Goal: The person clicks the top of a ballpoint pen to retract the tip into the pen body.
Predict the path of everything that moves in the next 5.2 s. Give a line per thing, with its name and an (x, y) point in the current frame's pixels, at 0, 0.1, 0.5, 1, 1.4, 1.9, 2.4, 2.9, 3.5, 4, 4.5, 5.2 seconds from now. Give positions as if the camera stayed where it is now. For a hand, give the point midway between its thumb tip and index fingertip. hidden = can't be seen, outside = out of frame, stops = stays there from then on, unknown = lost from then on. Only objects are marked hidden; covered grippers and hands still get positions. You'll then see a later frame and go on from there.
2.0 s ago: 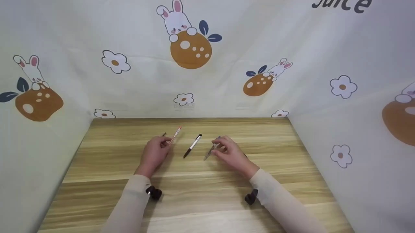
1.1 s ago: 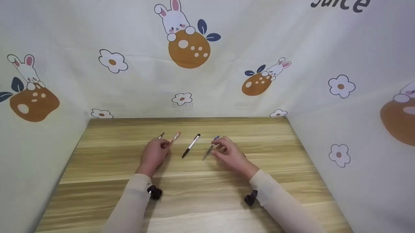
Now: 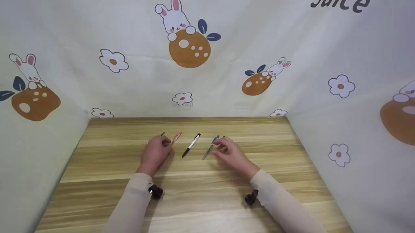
white and black pen: (191, 146) (191, 146) (191, 146) (191, 146) (191, 145) (191, 145) (192, 146) (192, 145) (194, 144) (198, 143) (201, 143) (203, 143)
left hand: (168, 146) (170, 146) (177, 147) (185, 150) (188, 150) (189, 150) (189, 151) (188, 150) (190, 148) (195, 147) (197, 147) (198, 148)
right hand: (210, 151) (210, 151) (211, 150) (212, 151) (212, 152) (213, 153) (212, 153) (211, 152) (211, 142) (210, 136) (208, 134) (206, 135)

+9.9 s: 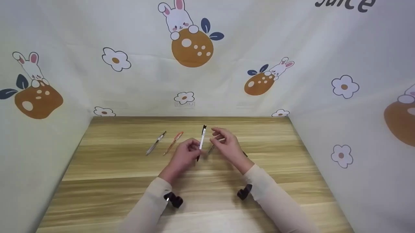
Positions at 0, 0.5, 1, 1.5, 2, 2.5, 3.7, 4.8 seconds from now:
white and black pen: (201, 142) (197, 142) (196, 142) (194, 142) stops
left hand: (199, 151) (194, 150) (192, 147) (191, 146) (191, 147) (190, 149) (190, 150) (203, 149)
right hand: (208, 136) (213, 139) (215, 142) (217, 143) (219, 144) (220, 145) (221, 146) (226, 147)

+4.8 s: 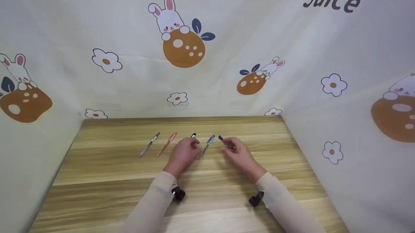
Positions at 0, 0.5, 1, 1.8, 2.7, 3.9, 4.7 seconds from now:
left hand: (197, 149) (203, 151) (203, 153) (204, 152) (206, 150) stops
right hand: (220, 147) (221, 148) (222, 148) (223, 149) (222, 145) (217, 139) (215, 138)

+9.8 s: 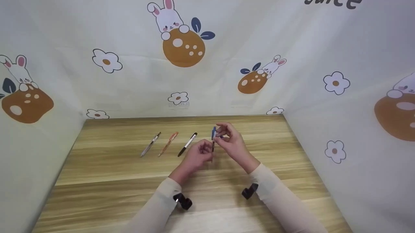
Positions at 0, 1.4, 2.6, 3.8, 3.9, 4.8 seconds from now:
light blue and clear pen: (213, 144) (212, 143) (207, 143) (206, 147) stops
left hand: (211, 154) (209, 152) (204, 148) (203, 152) (203, 152) (201, 149)
right hand: (212, 134) (228, 144) (233, 145) stops

